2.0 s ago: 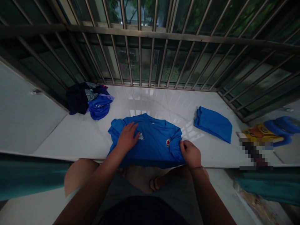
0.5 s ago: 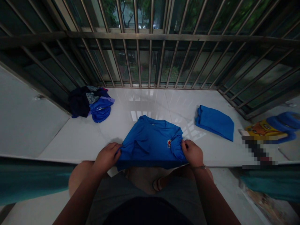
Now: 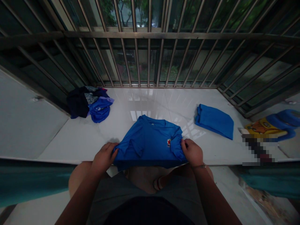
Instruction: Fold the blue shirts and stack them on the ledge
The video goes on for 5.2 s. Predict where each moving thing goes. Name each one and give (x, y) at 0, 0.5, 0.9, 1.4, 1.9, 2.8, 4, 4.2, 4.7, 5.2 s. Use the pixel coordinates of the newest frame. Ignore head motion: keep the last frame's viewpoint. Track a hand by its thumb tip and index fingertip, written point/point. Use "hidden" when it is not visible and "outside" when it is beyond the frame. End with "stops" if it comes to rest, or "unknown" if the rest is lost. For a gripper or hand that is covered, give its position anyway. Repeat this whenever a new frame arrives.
bright blue T-shirt with white calligraphy print: (151, 143) (151, 143) (151, 144) (151, 144) (153, 143) (160, 133) (159, 142) (155, 135) (154, 139) (154, 139)
left hand: (117, 149)/(119, 145) (114, 150)/(119, 148) (116, 150)/(119, 149) (122, 143)/(123, 142) (140, 127)/(138, 124) (139, 102)/(136, 103) (138, 121)/(134, 122) (133, 102)/(132, 102) (122, 142)/(125, 139) (126, 141)/(129, 137)
right hand: (181, 140)/(183, 146) (182, 140)/(183, 146) (182, 140)/(183, 146) (181, 140)/(183, 146) (182, 138)/(183, 142) (184, 105)/(184, 106) (184, 124)/(182, 123) (186, 107)/(184, 106) (184, 152)/(182, 149) (182, 147)/(180, 140)

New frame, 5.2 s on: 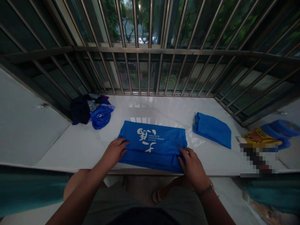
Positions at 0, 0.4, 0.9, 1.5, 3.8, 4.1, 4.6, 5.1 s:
bright blue T-shirt with white calligraphy print: (153, 147) (151, 146) (152, 146) (161, 149) (211, 130) stops
left hand: (125, 148)/(128, 144) (122, 140)/(125, 139) (122, 157)/(125, 152) (122, 153)/(123, 150) (127, 157)/(129, 152) (126, 155)/(128, 153) (103, 115)/(102, 111) (103, 117)/(100, 111)
right hand: (180, 156)/(178, 148) (182, 154)/(178, 150) (190, 158)/(187, 155) (186, 143)/(190, 142) (223, 125)/(233, 122) (184, 147)/(186, 141) (179, 153)/(177, 149) (179, 154)/(177, 148)

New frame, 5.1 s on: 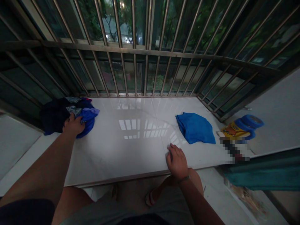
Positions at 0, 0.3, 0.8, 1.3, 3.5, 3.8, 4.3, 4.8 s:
royal blue Yantai Marathon T-shirt: (86, 122) (86, 122) (86, 122) (86, 122) (77, 122) (93, 119) (148, 168) (144, 174)
dark navy garment with gray patterned patches: (57, 115) (57, 115) (57, 115) (57, 115) (62, 107) (60, 116) (118, 153) (120, 160)
left hand: (86, 122)/(81, 116) (81, 120)/(79, 119) (88, 119)/(81, 116) (88, 115)/(84, 109) (55, 99)/(56, 102) (75, 119)/(80, 117) (122, 158)/(120, 148) (127, 169)/(131, 167)
right hand: (169, 154)/(167, 149) (170, 154)/(167, 149) (170, 154)/(167, 149) (170, 154)/(167, 149) (170, 153)/(167, 149) (169, 153)/(167, 148) (167, 153)/(167, 148) (149, 166)/(150, 160)

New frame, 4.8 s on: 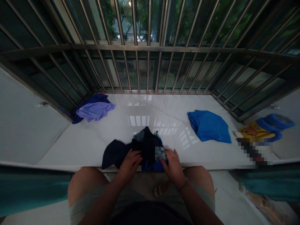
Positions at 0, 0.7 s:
royal blue Yantai Marathon T-shirt: (155, 165) (159, 184)
dark navy garment with gray patterned patches: (134, 149) (130, 154)
left hand: (139, 158)/(143, 157) (139, 166)/(140, 146)
right hand: (160, 158)/(160, 153) (157, 166)/(154, 164)

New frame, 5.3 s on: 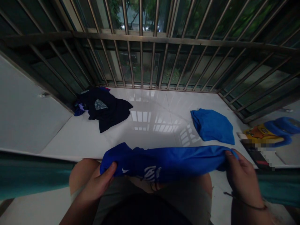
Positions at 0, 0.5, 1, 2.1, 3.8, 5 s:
royal blue Yantai Marathon T-shirt: (164, 164) (166, 176) (167, 188) (164, 165) (151, 151) (155, 145)

